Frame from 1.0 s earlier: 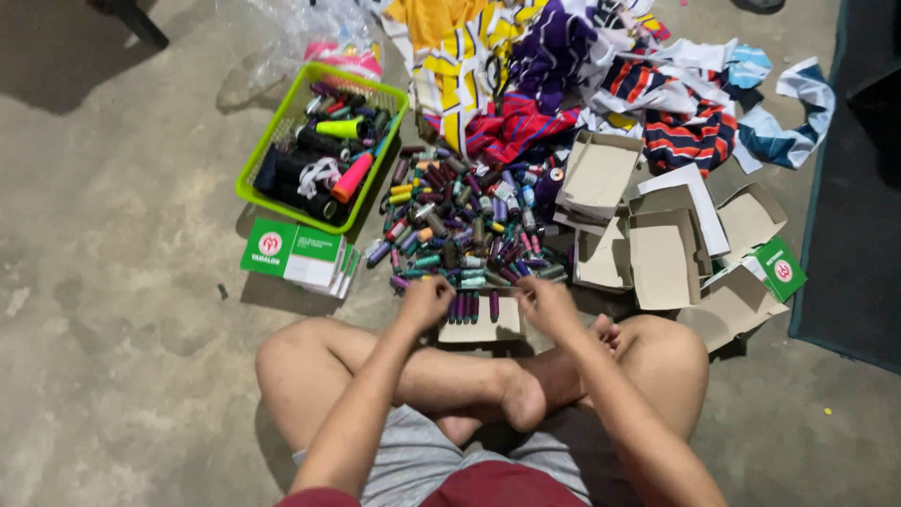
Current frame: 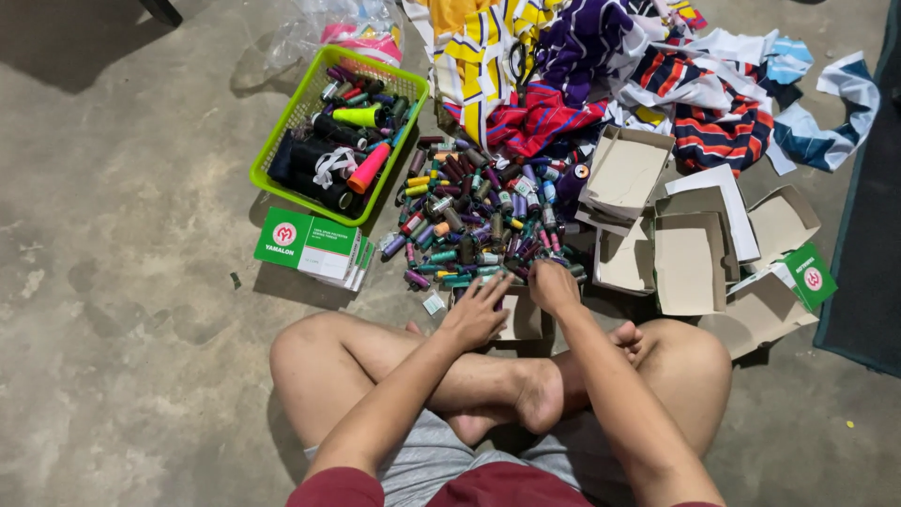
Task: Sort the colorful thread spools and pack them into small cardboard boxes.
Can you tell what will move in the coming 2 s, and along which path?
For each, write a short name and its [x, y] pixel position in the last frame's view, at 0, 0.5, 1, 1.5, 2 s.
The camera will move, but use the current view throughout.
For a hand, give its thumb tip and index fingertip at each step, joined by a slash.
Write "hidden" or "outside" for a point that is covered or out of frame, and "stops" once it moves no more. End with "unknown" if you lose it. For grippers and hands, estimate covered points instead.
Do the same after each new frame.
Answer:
left hand: [507, 325]/[510, 310] [501, 311]/[497, 301] [501, 316]/[502, 309] [494, 316]/[513, 298] [489, 305]/[480, 267]
right hand: [532, 278]/[533, 279] [526, 285]/[529, 283] [532, 285]/[539, 281] [534, 284]/[536, 281] [517, 289]/[518, 289]

